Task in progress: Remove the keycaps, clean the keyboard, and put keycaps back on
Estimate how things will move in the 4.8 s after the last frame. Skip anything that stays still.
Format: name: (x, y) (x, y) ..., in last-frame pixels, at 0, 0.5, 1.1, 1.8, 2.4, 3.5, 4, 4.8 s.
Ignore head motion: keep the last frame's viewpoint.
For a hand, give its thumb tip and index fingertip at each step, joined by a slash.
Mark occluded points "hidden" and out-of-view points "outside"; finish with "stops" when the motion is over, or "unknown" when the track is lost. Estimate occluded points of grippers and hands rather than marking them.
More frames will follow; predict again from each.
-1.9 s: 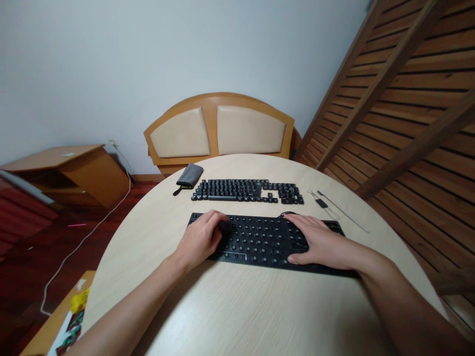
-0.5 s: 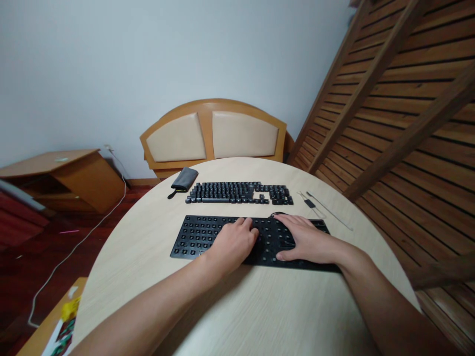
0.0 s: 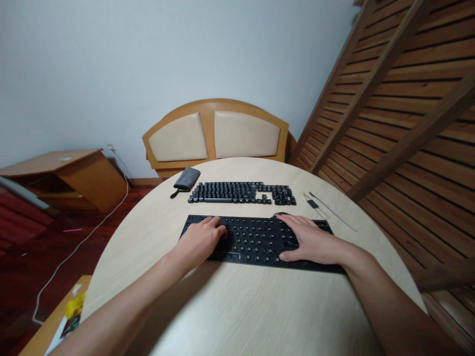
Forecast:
purple cleaning cloth: hidden hidden hidden hidden hidden (213, 236) (280, 252) (219, 246)
left hand: (215, 235)/(221, 236) (196, 233)/(203, 234) (173, 229)/(178, 232) (186, 226)/(194, 227) (170, 221)/(177, 224) (206, 236)/(215, 233) (275, 250)/(276, 249) (223, 242)/(230, 245)

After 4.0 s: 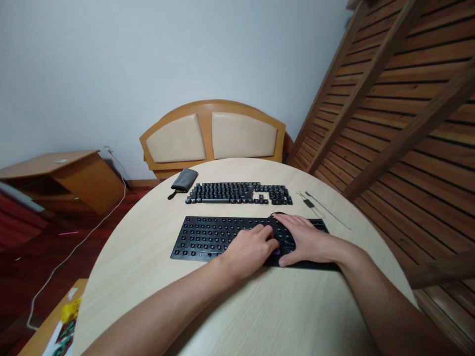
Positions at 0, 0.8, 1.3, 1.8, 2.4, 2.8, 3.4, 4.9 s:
purple cleaning cloth: (277, 251) (217, 246) (182, 243) (197, 245) (216, 248) (231, 251) (280, 257) (262, 246)
left hand: (272, 250)/(273, 248) (221, 242)/(228, 245) (181, 240)/(186, 242) (169, 241)/(177, 239) (175, 245)/(177, 248) (225, 248)/(233, 245) (276, 258)/(275, 257) (261, 247)/(257, 248)
right hand: (280, 264)/(272, 216) (280, 262)/(271, 215) (280, 261)/(273, 215) (280, 260)/(273, 216) (279, 261)/(272, 215) (280, 265)/(271, 215) (285, 274)/(271, 217) (286, 273)/(270, 216)

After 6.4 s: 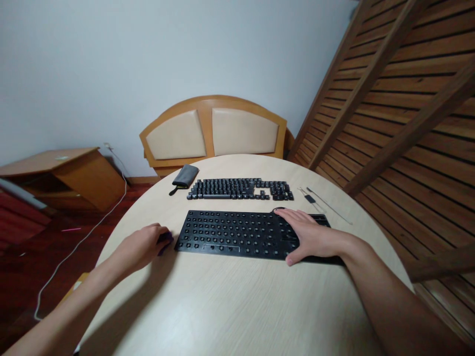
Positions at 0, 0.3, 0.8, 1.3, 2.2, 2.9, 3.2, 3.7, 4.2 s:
black keyboard without keycaps: (255, 234) (255, 235) (255, 235) (255, 234) (254, 236) (228, 246) (228, 246) (228, 246) (215, 245)
purple cleaning cloth: (165, 243) (200, 242) (286, 253) (257, 253) (184, 238) (241, 234) (254, 232) (251, 237) (282, 210)
left hand: (170, 238)/(165, 246) (201, 241)/(204, 241) (284, 256)/(283, 252) (250, 257)/(252, 254) (186, 234)/(185, 234) (240, 233)/(240, 231) (246, 242)/(243, 234) (243, 240)/(241, 233) (243, 271)/(239, 225)
right hand: (287, 265)/(273, 211) (288, 265)/(275, 212) (292, 267)/(276, 213) (292, 265)/(275, 213) (288, 268)/(270, 215) (250, 232)/(251, 234) (258, 221)/(260, 221) (252, 233)/(252, 221) (275, 209)/(275, 202)

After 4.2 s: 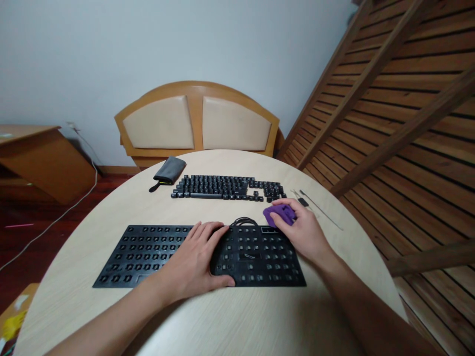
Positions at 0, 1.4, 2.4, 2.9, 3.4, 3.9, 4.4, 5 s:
purple cleaning cloth: (279, 215) (250, 252) (233, 229) (230, 250) (230, 290) (241, 288) (260, 265) (268, 260)
left hand: (236, 284)/(231, 229) (225, 281)/(224, 224) (226, 282)/(224, 224) (227, 283)/(224, 224) (222, 287)/(222, 222) stops
right hand: (272, 214)/(271, 205) (250, 250)/(243, 252) (240, 231)/(225, 226) (228, 248)/(225, 248) (227, 287)/(228, 290) (237, 285)/(231, 284) (260, 265)/(251, 268) (270, 264)/(259, 263)

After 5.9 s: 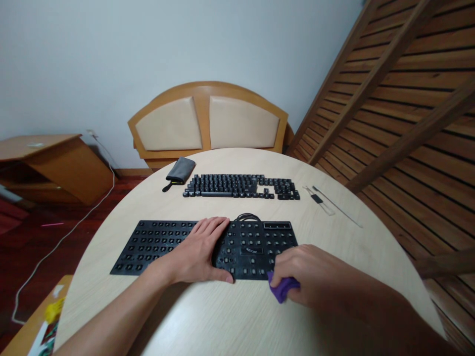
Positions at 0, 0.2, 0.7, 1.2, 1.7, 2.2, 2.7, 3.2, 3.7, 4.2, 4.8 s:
black keyboard without keycaps: (212, 248) (211, 249) (211, 249) (210, 248) (203, 249) stops
purple cleaning cloth: (282, 287) (295, 285) (267, 241) (287, 226) (270, 274) (288, 253) (272, 251) (275, 239) (273, 238) (275, 232) (278, 232)
left hand: (234, 286)/(233, 221) (235, 286)/(233, 220) (234, 285)/(234, 220) (233, 282)/(232, 220) (223, 283)/(227, 223) stops
right hand: (288, 289)/(278, 300) (305, 287)/(290, 298) (271, 243)/(261, 244) (284, 225)/(277, 226) (273, 278)/(260, 280) (289, 258)/(278, 256) (276, 251)/(258, 251) (277, 240)/(264, 239) (273, 242)/(261, 238) (274, 233)/(264, 229) (277, 235)/(268, 233)

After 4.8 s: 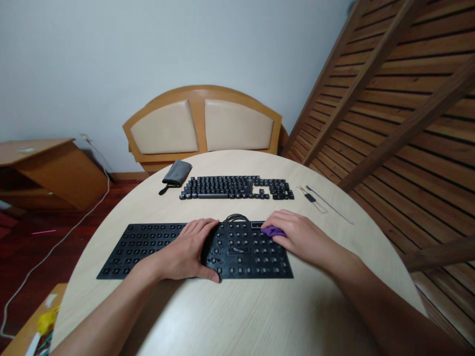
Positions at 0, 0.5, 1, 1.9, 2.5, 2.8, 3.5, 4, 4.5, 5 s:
purple cleaning cloth: (273, 231) (288, 228) (291, 243) (301, 264) (260, 226) (275, 214) (253, 243) (248, 245) (252, 241) (249, 223)
left hand: (220, 282)/(225, 223) (220, 283)/(224, 224) (221, 283)/(224, 223) (220, 283)/(223, 223) (220, 283)/(224, 223) (220, 283)/(224, 224) (244, 258)/(240, 243) (232, 243)/(236, 245) (238, 248)/(236, 238) (247, 267)/(233, 222)
right hand: (273, 234)/(264, 233) (286, 230)/(277, 228) (290, 246)/(285, 246) (301, 268)/(292, 269) (264, 228)/(251, 226) (274, 214)/(266, 212) (252, 236)/(253, 225) (250, 238)/(246, 227) (253, 238)/(250, 233) (258, 230)/(246, 227)

